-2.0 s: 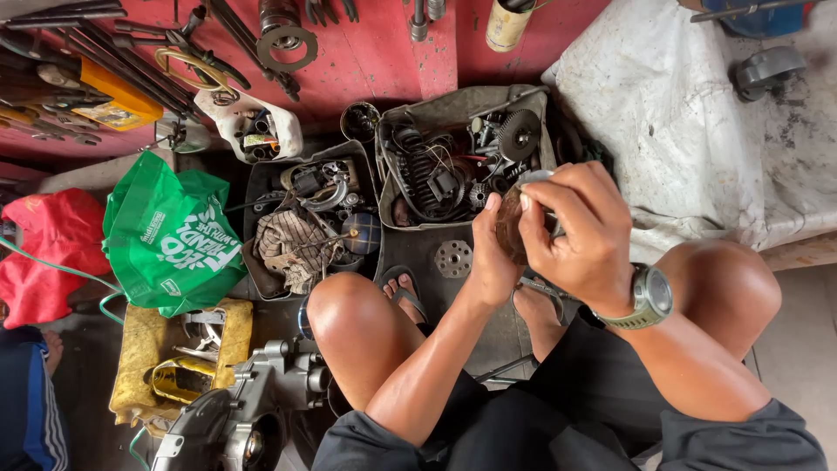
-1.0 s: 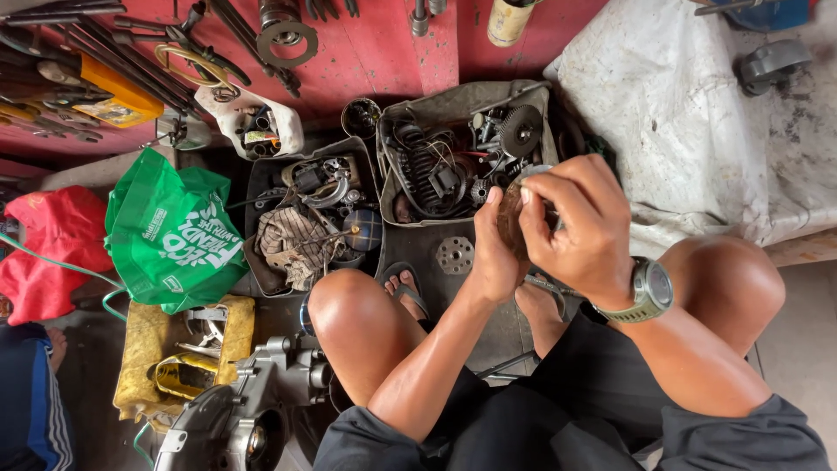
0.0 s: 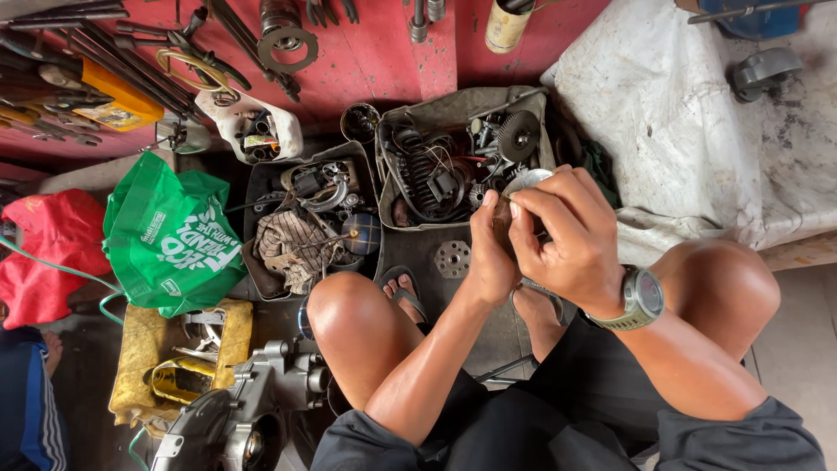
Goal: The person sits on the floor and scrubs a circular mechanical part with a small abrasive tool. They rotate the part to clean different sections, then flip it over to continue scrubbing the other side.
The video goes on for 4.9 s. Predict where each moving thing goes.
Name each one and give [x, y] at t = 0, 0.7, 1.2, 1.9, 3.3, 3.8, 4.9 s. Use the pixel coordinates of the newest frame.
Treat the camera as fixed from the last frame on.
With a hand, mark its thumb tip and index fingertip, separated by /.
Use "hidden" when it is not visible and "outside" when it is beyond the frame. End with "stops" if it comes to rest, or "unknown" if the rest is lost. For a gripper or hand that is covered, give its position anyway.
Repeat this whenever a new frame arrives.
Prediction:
small abrasive piece: [507, 199] [513, 195] [519, 190] [523, 188] [517, 189] [516, 189] [525, 186]
left hand: [493, 194]/[536, 216] [491, 201]/[539, 221] [490, 188]/[553, 213] [473, 187]/[547, 203] [480, 188]/[548, 223] [487, 194]/[548, 181] [482, 191]/[555, 197]
right hand: [517, 196]/[513, 202] [523, 192]/[518, 197] [530, 189]/[524, 193] [532, 185]/[528, 188] [526, 183]/[520, 189] [526, 188]/[520, 191] [534, 184]/[528, 187]

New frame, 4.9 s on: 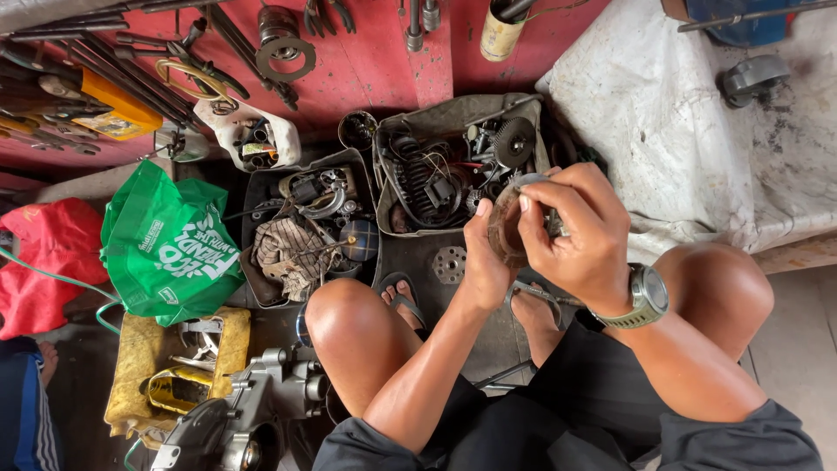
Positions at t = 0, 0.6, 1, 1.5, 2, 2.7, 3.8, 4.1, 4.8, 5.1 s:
left hand: [478, 197]/[549, 202] [482, 195]/[551, 203] [486, 201]/[547, 185] [482, 195]/[550, 183] [490, 197]/[557, 185] [484, 195]/[553, 188] [487, 195]/[548, 197] [481, 191]/[562, 194] [478, 197]/[548, 195] [483, 189]/[552, 198]

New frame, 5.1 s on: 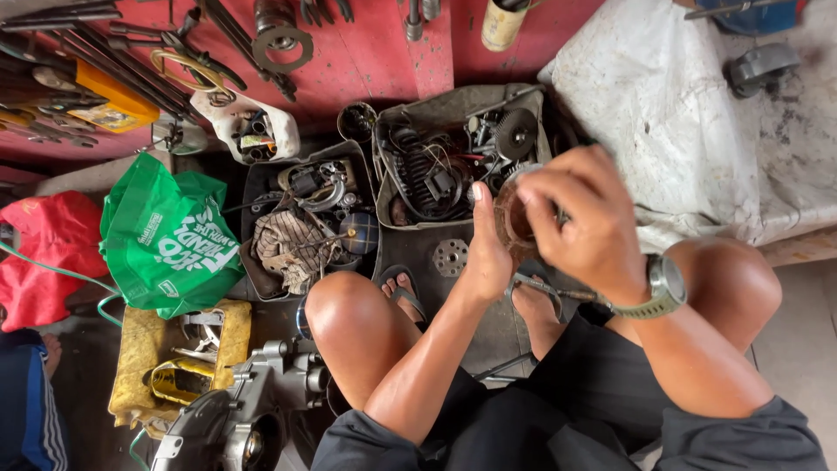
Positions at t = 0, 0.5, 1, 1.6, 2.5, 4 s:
rusty metal ring: [524, 211] [525, 208] [520, 204] [521, 210] [521, 212] [517, 193]
small abrasive piece: hidden hidden [505, 195] [516, 182] [514, 189] [523, 186]
left hand: [483, 182]/[552, 191] [480, 181]/[550, 185] [484, 188]/[542, 187] [486, 185]/[554, 207] [492, 172]/[534, 222] [474, 174]/[547, 175]

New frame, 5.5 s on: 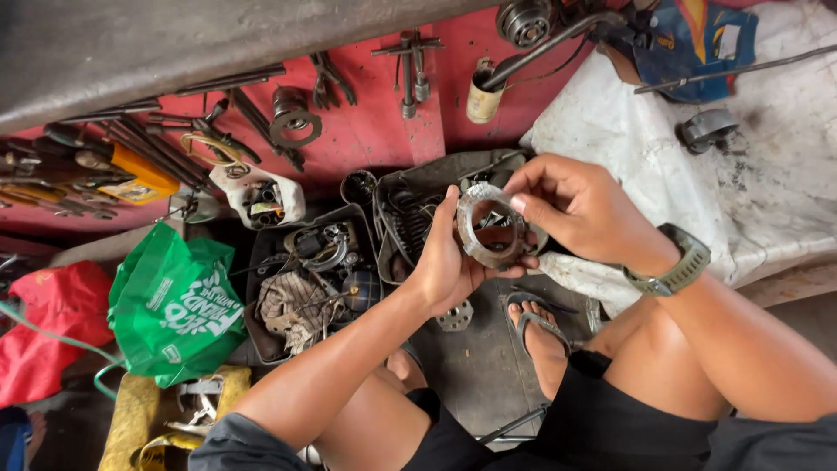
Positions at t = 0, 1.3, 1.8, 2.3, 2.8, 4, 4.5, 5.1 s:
rusty metal ring: [492, 226] [517, 225] [511, 225] [504, 229] [507, 236] [501, 234] stops
small abrasive piece: [506, 198] [540, 190] [533, 194] [505, 210] [509, 197] [499, 209] [491, 223] [488, 224]
left hand: [452, 185]/[512, 198] [482, 189]/[535, 195] [474, 188]/[531, 194] [465, 198]/[519, 197] [472, 206]/[518, 201] [466, 203]/[523, 187] [478, 196]/[533, 211] [492, 212]/[529, 192]
right hand: [520, 203]/[511, 191] [551, 199]/[541, 186] [544, 202]/[535, 188] [515, 214]/[509, 205] [521, 199]/[507, 194] [504, 213]/[502, 206] [498, 227]/[495, 221] [502, 226]/[491, 227]

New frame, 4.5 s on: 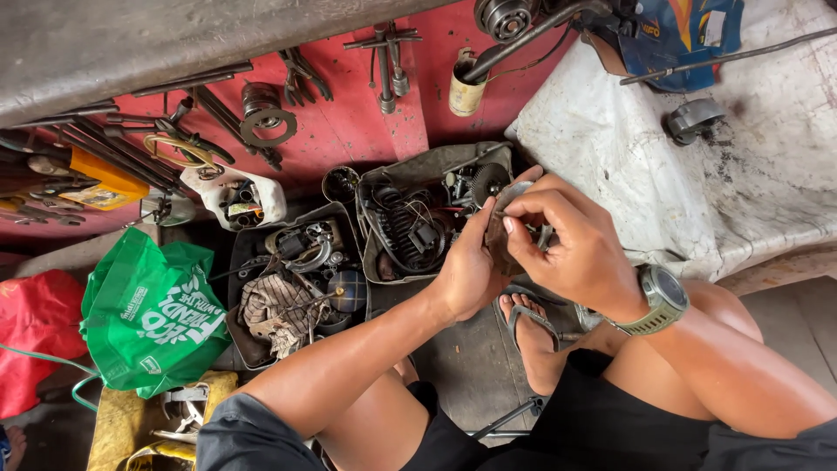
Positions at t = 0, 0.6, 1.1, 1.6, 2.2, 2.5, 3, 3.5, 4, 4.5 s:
small abrasive piece: [504, 215] [501, 215] [498, 217] [501, 210] [505, 214] [496, 228] [497, 225] [501, 223] [497, 230] [495, 234]
left hand: [490, 186]/[547, 204] [504, 203]/[543, 184] [496, 207]/[536, 191] [500, 202]/[540, 179] [500, 200]/[545, 183] [495, 187]/[552, 211] [489, 195]/[546, 217] [492, 197]/[547, 217] [496, 197]/[549, 214] [497, 197]/[549, 210]
right hand: [511, 219]/[508, 213] [516, 219]/[504, 219] [510, 219]/[500, 219] [511, 210]/[501, 209] [513, 220]/[501, 220] [510, 228]/[497, 230] [512, 225]/[498, 228] [512, 221]/[505, 226] [511, 228]/[497, 232] [511, 232]/[496, 237]

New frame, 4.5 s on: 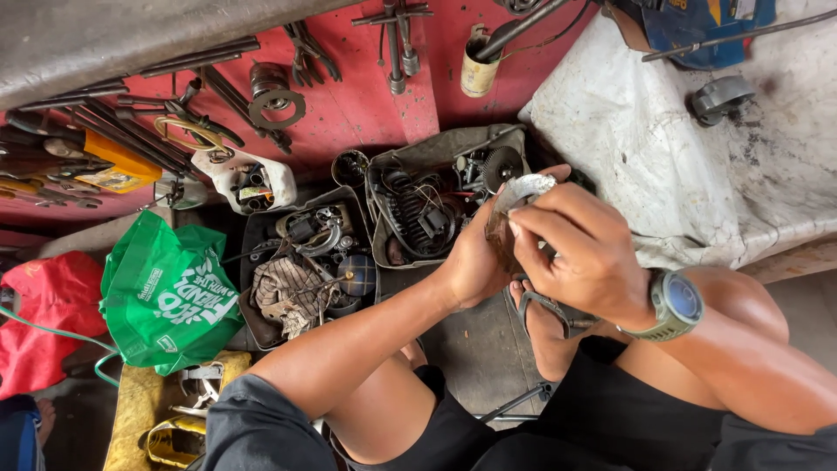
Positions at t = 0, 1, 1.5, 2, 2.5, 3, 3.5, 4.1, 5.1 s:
small abrasive piece: [507, 217] [515, 206] [514, 205] [515, 205] [516, 203] [512, 202] [512, 201] [505, 213] [511, 204]
left hand: [510, 178]/[566, 191] [505, 192]/[557, 203] [505, 194]/[552, 202] [509, 193]/[549, 219] [506, 190]/[550, 210] [505, 183]/[554, 206] [505, 177]/[555, 203] [508, 164]/[565, 190] [501, 171]/[547, 207]
right hand: [525, 214]/[509, 221] [529, 206]/[516, 211] [529, 205]/[515, 212] [527, 198]/[516, 207] [531, 199]/[519, 210] [528, 199]/[518, 207] [529, 198]/[516, 209] [515, 210]/[509, 217] [522, 199]/[514, 206]

